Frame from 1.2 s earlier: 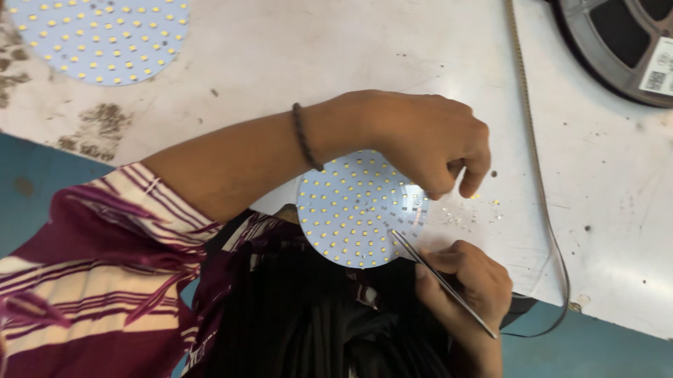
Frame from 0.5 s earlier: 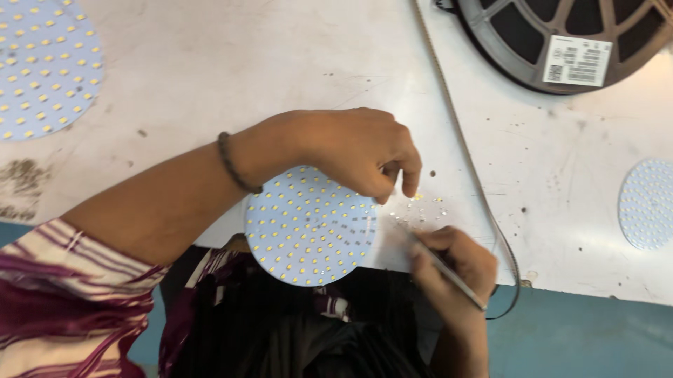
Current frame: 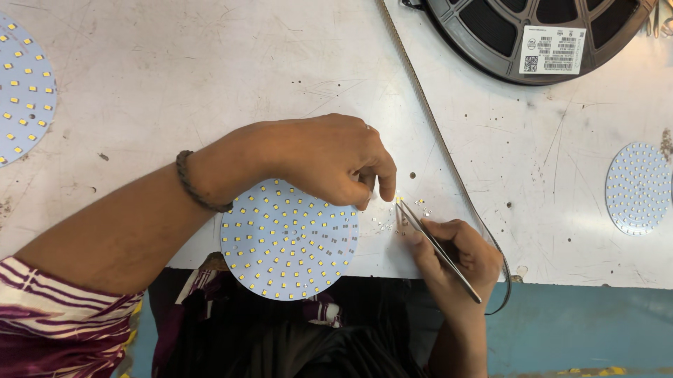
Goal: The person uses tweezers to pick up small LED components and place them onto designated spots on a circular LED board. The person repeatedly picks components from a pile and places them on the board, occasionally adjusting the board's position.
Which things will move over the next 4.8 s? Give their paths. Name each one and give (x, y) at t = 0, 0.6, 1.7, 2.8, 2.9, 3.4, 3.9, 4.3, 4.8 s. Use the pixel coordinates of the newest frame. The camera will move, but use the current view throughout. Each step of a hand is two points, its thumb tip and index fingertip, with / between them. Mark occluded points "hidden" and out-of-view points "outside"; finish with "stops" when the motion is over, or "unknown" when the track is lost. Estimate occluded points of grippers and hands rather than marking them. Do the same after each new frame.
metal tweezers: (440, 252) (438, 252) (402, 273) (454, 242) (455, 245) (455, 242) (379, 259) (362, 237) (374, 236)
left hand: (354, 199)/(381, 196) (350, 197)/(377, 195) (345, 196)/(377, 193) (355, 195)/(381, 201) (356, 195)/(381, 202) (354, 192)/(382, 199) (354, 197)/(374, 204) (393, 183)/(389, 186) (398, 185)/(391, 188)
right hand: (418, 232)/(427, 228) (415, 232)/(426, 231) (371, 265)/(387, 258) (435, 228)/(441, 222) (437, 230)/(441, 223) (434, 226)/(440, 221) (353, 256)/(362, 246) (338, 242)/(336, 228) (350, 241)/(351, 225)

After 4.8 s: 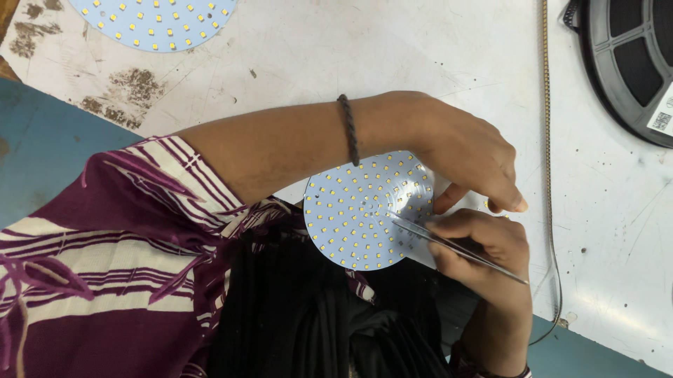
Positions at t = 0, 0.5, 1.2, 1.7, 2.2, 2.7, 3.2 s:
metal tweezers: (459, 249) (515, 248) (571, 238) (589, 299) (588, 300) (531, 288) (515, 206)
round pale blue LED board: (369, 209) (369, 209) (369, 209) (369, 209) (384, 211) (380, 198) (380, 198)
left hand: (521, 208)/(490, 210) (514, 161)/(525, 167) (574, 256)/(581, 214) (344, 285)/(348, 279) (345, 268)/(343, 256) (493, 81)/(413, 69) (491, 94)/(449, 99)
right hand: (431, 245)/(437, 231) (503, 237)/(509, 226) (578, 229)/(559, 239) (604, 273)/(582, 270) (592, 274)/(584, 271) (520, 258)/(518, 254) (484, 202)/(491, 194)

